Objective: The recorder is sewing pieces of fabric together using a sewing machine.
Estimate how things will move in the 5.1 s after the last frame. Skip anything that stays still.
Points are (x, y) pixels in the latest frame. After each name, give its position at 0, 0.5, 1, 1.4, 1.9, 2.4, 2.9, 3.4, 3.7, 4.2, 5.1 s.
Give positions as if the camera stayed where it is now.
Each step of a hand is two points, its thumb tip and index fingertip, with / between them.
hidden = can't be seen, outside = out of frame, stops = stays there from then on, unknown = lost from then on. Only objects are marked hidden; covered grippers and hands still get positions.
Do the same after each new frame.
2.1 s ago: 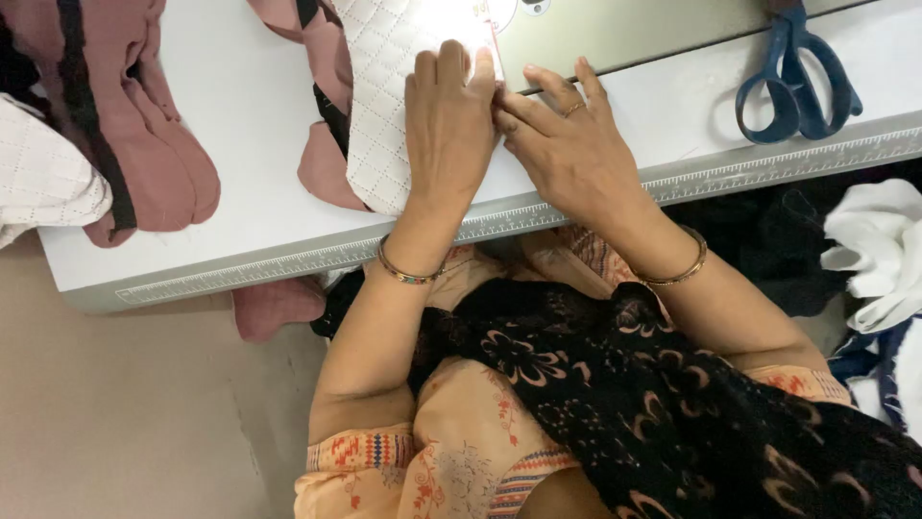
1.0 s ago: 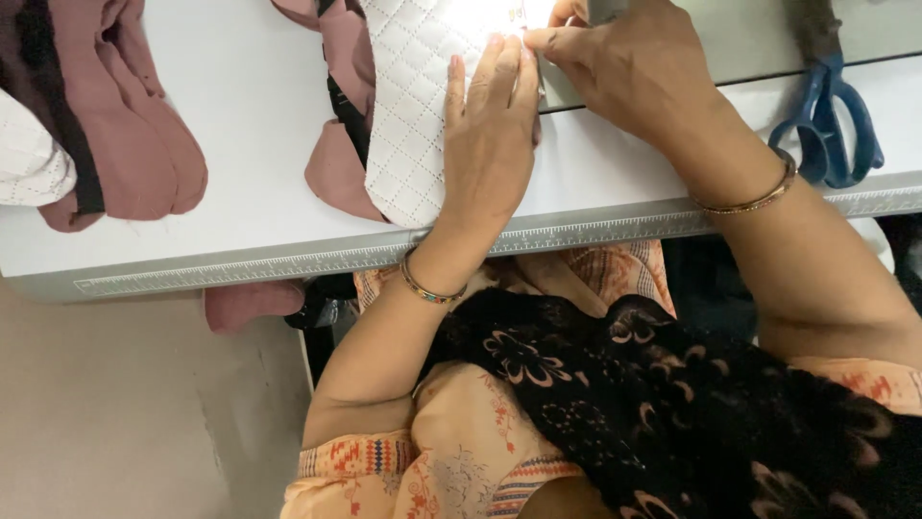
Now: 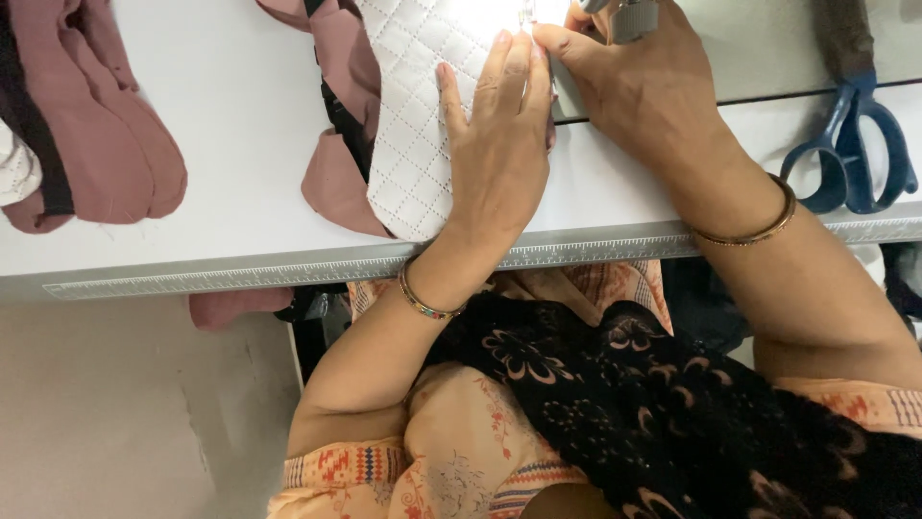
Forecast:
white quilted panel with pink fabric and black strap: (409, 108) (408, 102) (390, 81) (390, 64) (394, 68) (388, 65) (383, 71) (382, 60) (390, 62) (394, 63) (385, 54)
left hand: (540, 120)/(535, 49) (538, 119)/(537, 43) (526, 101)/(535, 47) (532, 84)/(528, 50) (526, 110)/(530, 63) (520, 111)/(533, 66) (518, 107)/(530, 49) (507, 108)/(506, 77) (497, 106)/(503, 89) (491, 111)/(522, 83) (490, 114)/(531, 73)
right hand: (577, 57)/(548, 44) (582, 57)/(553, 39) (567, 85)/(564, 69) (553, 132)/(544, 94) (548, 135)/(544, 105) (549, 143)/(538, 112) (551, 131)/(537, 97) (544, 143)/(535, 113) (545, 145)/(539, 120) (546, 152)/(538, 127) (546, 151)/(528, 117)

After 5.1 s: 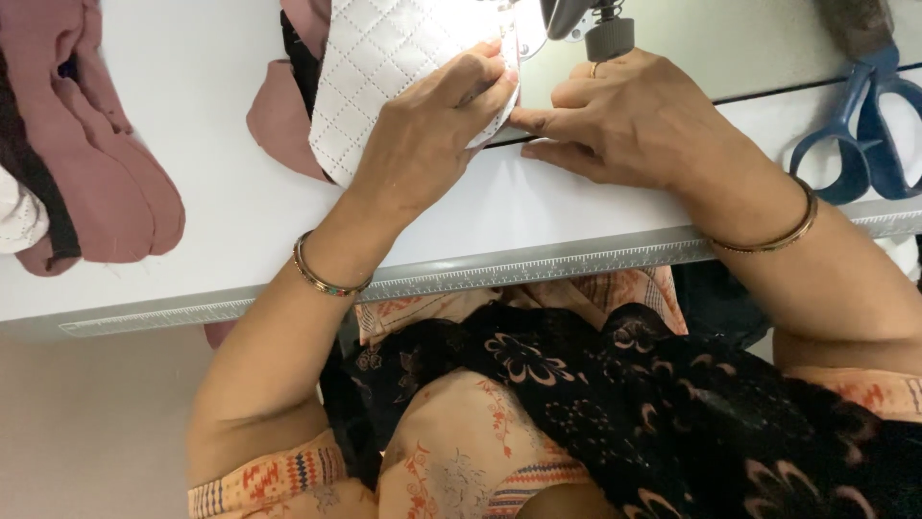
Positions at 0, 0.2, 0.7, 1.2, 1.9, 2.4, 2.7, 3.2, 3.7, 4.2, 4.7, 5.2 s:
white quilted panel with pink fabric and black strap: (372, 69) (363, 63) (351, 57) (343, 45) (369, 55) (373, 64) (381, 61) (388, 62) (386, 65) (380, 53) (375, 40) (372, 41)
left hand: (478, 119)/(514, 77) (475, 101)/(509, 74) (477, 81)/(505, 48) (493, 34)/(503, 31) (488, 92)/(497, 60) (490, 115)/(493, 97) (502, 126)/(508, 105) (510, 133)/(524, 91) (499, 125)/(518, 86) (496, 102)/(515, 65) (499, 114)/(507, 90) (499, 117)/(515, 85)
right hand: (535, 152)/(515, 120) (535, 150)/(510, 115) (515, 138)/(515, 104) (501, 133)/(495, 93) (521, 164)/(523, 140) (552, 174)/(524, 166) (562, 177)/(532, 166) (563, 182)/(537, 176) (561, 181)/(530, 172) (552, 168)/(524, 156) (552, 161)/(521, 150) (553, 159)/(520, 144)

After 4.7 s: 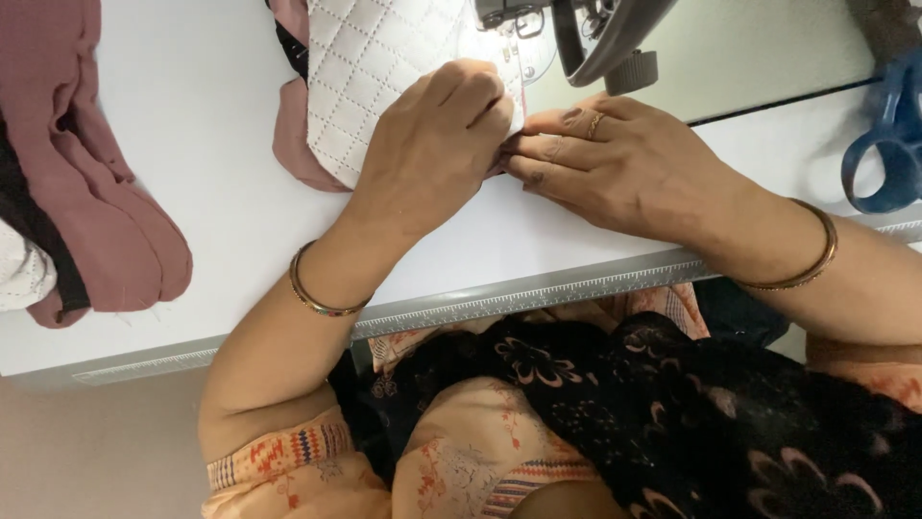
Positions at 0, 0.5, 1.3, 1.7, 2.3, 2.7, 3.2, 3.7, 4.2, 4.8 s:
white quilted panel with pink fabric and black strap: (372, 69) (369, 71) (368, 52) (368, 50) (362, 46) (376, 73) (359, 61) (342, 48) (359, 50) (366, 48)
left hand: (495, 131)/(500, 109) (495, 133)/(508, 103) (494, 148)/(464, 136) (435, 126)/(446, 123) (497, 122)/(467, 112) (531, 152)/(501, 148) (475, 127)/(470, 99) (447, 107)/(462, 85) (486, 132)/(488, 110) (492, 130)/(500, 115)
right hand: (548, 174)/(517, 165) (549, 172)/(516, 159) (532, 154)/(520, 127) (526, 140)/(527, 114) (532, 125)/(523, 94) (533, 161)/(537, 138) (545, 163)/(527, 161) (545, 172)/(517, 165) (548, 185)/(518, 170) (544, 184)/(518, 174)

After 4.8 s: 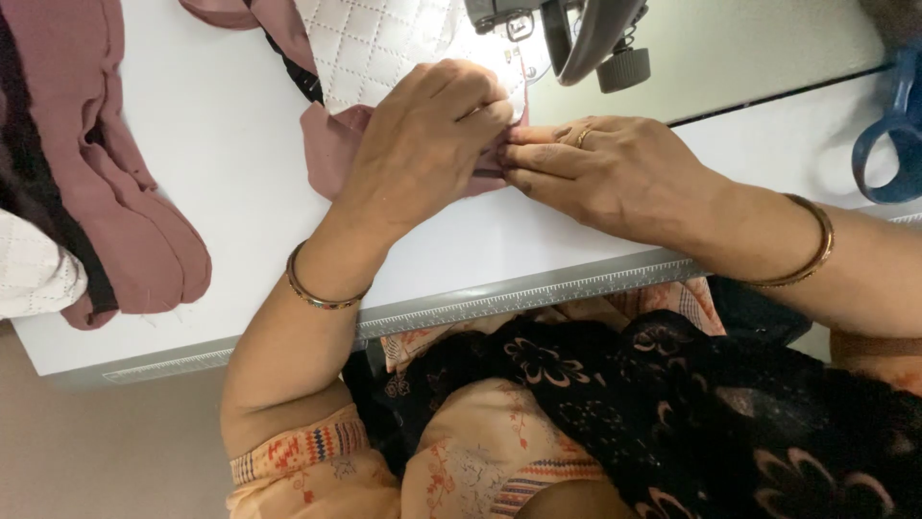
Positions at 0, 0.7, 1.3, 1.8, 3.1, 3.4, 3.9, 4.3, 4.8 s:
white quilted panel with pink fabric and black strap: (369, 55) (365, 60) (358, 59) (353, 58) (355, 60) (346, 60) (329, 57) (334, 61) (323, 68)
left hand: (492, 130)/(499, 115) (489, 134)/(504, 116) (485, 130)/(496, 106) (493, 148)/(497, 94) (492, 103)/(501, 82) (478, 103)/(481, 76) (468, 100)/(455, 63) (484, 139)/(469, 116) (465, 107)/(457, 90)
right hand: (544, 182)/(519, 173) (540, 181)/(522, 176) (530, 175)/(520, 168) (523, 169)/(512, 160) (521, 162)/(508, 140) (525, 161)/(506, 133) (530, 165)/(511, 132) (531, 164)/(515, 130) (526, 167)/(507, 131)

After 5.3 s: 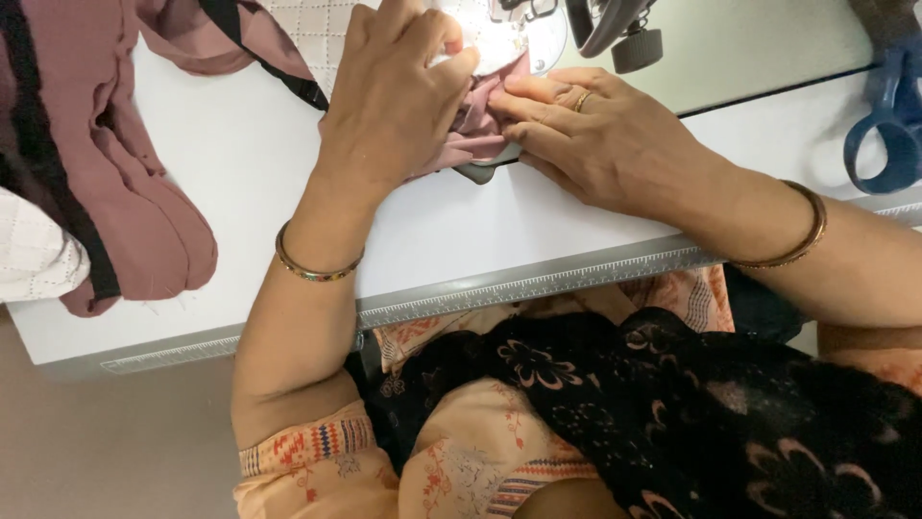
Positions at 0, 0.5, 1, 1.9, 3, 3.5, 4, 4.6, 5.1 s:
left hand: (451, 84)/(457, 72) (485, 85)/(487, 71) (480, 91)/(489, 68) (493, 131)/(501, 91) (488, 133)/(505, 81) (491, 117)/(504, 73) (494, 103)/(498, 70) (499, 112)/(509, 80) (514, 118)/(519, 80)
right hand: (519, 156)/(514, 126) (520, 156)/(528, 143) (523, 161)/(522, 144) (531, 180)/(504, 141) (527, 180)/(512, 145) (529, 174)/(509, 123) (533, 177)/(510, 125) (532, 177)/(519, 143) (536, 171)/(520, 140)

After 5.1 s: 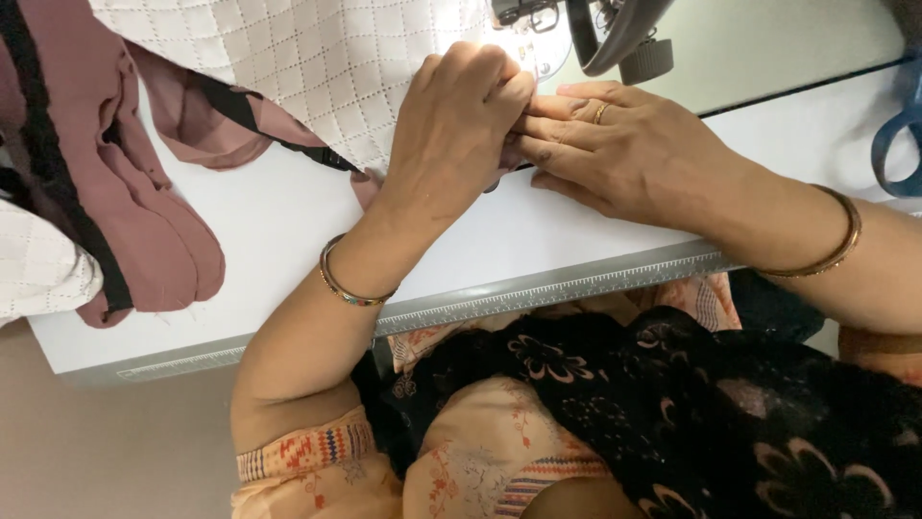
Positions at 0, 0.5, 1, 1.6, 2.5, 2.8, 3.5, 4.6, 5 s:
white quilted panel with pink fabric and black strap: (326, 72) (323, 76) (313, 75) (319, 73) (315, 55) (317, 49) (317, 50) (326, 63) (319, 87)
left hand: (519, 123)/(523, 87) (506, 110)/(520, 70) (480, 117)/(479, 91) (513, 129)/(488, 132) (492, 126)/(458, 120) (474, 111)/(469, 103) (475, 108)/(439, 117) (471, 116)/(467, 100) (506, 98)/(477, 94)
right hand: (541, 176)/(525, 146) (541, 175)/(525, 142) (531, 151)/(514, 110) (530, 161)/(530, 127) (504, 107)/(506, 94) (510, 101)/(501, 88) (505, 97)/(518, 101) (502, 98)/(499, 84) (510, 95)/(508, 87)

